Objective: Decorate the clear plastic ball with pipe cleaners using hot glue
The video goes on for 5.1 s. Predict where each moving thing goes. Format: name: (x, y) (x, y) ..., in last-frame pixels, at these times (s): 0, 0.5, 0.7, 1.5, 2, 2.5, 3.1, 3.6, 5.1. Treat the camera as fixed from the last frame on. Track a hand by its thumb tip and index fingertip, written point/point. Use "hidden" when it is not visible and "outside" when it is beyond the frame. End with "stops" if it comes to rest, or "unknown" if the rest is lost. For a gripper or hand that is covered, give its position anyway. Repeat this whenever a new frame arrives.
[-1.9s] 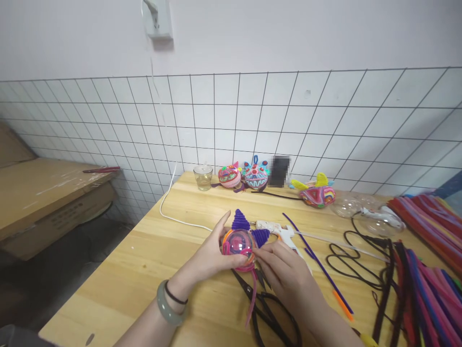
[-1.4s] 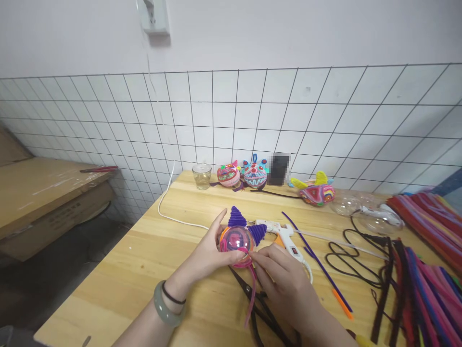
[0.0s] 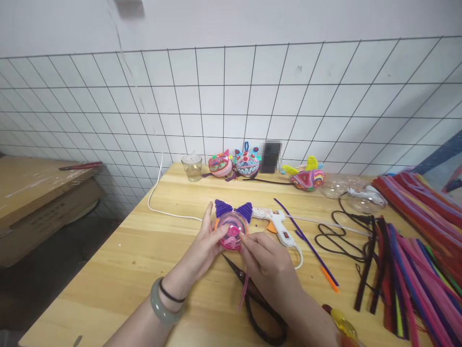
left hand: (229, 224)/(211, 203) (234, 229)/(208, 203) (234, 229)/(207, 203) (232, 226)/(209, 202) (232, 226)/(211, 204) (225, 221)/(215, 204) (222, 217)/(213, 204) (219, 215)/(215, 202) (214, 216)/(215, 204)
right hand: (245, 244)/(234, 242) (244, 243)/(233, 242) (243, 243)/(232, 242) (243, 244)/(232, 240) (242, 245)/(231, 241) (243, 243)/(234, 242) (247, 243)/(235, 238) (247, 243)/(236, 236) (243, 238)/(248, 221)

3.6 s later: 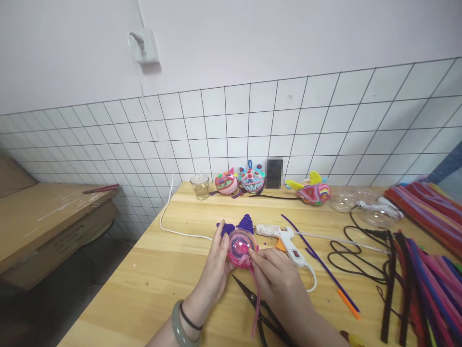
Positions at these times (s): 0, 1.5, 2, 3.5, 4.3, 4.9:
clear plastic ball with pipe cleaners and purple ears: (242, 247) (248, 246) (262, 235) (242, 254) (237, 252) (231, 246)
left hand: (227, 234)/(223, 220) (223, 234)/(224, 222) (224, 232)/(224, 233) (238, 248)/(231, 223) (237, 248)/(227, 225) (233, 244)/(220, 220)
right hand: (256, 262)/(245, 254) (252, 257)/(256, 238) (265, 251)/(274, 229) (251, 266)/(244, 254) (247, 272)/(242, 249) (280, 241)/(275, 238)

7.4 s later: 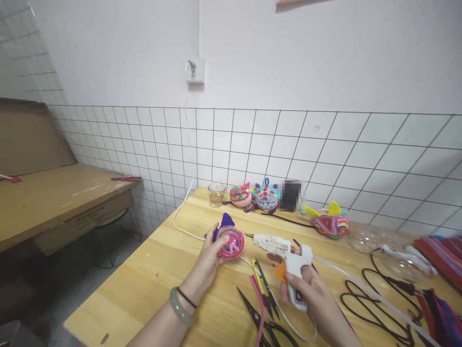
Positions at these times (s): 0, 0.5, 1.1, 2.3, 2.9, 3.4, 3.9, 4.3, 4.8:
white hot glue gun: (290, 254) (279, 266) stops
right hand: (284, 267)/(286, 277) (277, 283)/(279, 310) (277, 284)/(269, 267) (276, 286)/(271, 288) (277, 285)/(269, 286) (277, 286)/(268, 278) (278, 285)/(269, 282) stops

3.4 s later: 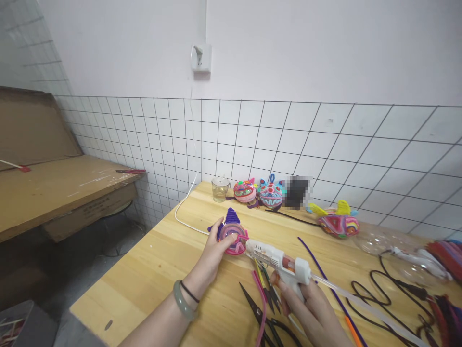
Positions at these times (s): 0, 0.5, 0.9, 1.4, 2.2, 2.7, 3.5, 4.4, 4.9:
clear plastic ball with pipe cleaners and purple ears: (234, 239) (234, 239) (234, 239) (234, 239) (233, 237) (235, 238) (250, 255) stops
white hot glue gun: (282, 264) (283, 264) (283, 263) (283, 264) (284, 264) (301, 255) (302, 260) stops
left hand: (236, 233)/(225, 218) (237, 234)/(226, 219) (237, 234)/(226, 218) (237, 234)/(226, 219) (235, 232)/(224, 216) (236, 233)/(225, 217) (255, 253)/(242, 228) (253, 252)/(241, 228) (257, 254)/(244, 230)
right hand: (281, 284)/(272, 275) (282, 283)/(273, 279) (281, 284)/(273, 280) (283, 287)/(274, 282) (283, 283)/(276, 286) (292, 255)/(296, 267) (273, 275)/(265, 266) (272, 277)/(261, 270) (267, 277)/(257, 275)

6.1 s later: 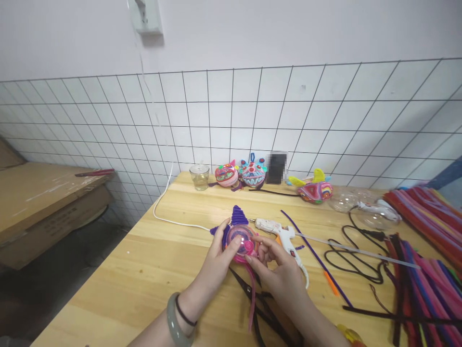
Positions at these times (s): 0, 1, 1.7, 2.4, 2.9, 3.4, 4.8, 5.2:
left hand: (239, 235)/(233, 220) (241, 238)/(224, 219) stops
right hand: (249, 252)/(250, 241) (250, 254)/(249, 247) (250, 255)/(249, 246) (249, 255)/(248, 246) (250, 252)/(249, 242) (251, 253)/(249, 243) (250, 250)/(251, 251) (248, 250)/(249, 247)

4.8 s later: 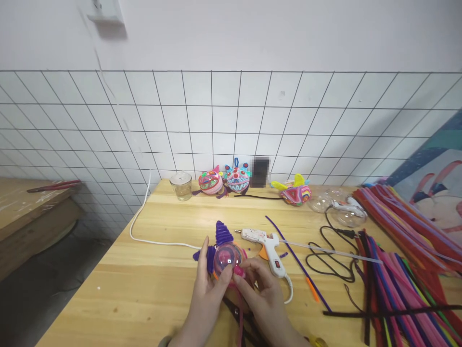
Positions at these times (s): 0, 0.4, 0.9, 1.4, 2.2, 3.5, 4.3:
clear plastic ball with pipe cleaners and purple ears: (228, 262) (227, 261) (226, 260) (230, 257) (255, 251) (247, 269) (246, 244)
left hand: (229, 263)/(205, 237) (226, 259)/(206, 237) (223, 257)/(204, 239) (220, 257)/(201, 235) (212, 246)/(204, 232) (251, 281)/(248, 225) (253, 261)/(234, 211)
right hand: (236, 275)/(237, 274) (234, 275)/(235, 270) (235, 276)/(237, 260) (242, 271)/(240, 244) (271, 246)/(254, 233) (254, 271)/(248, 238) (261, 261)/(255, 259)

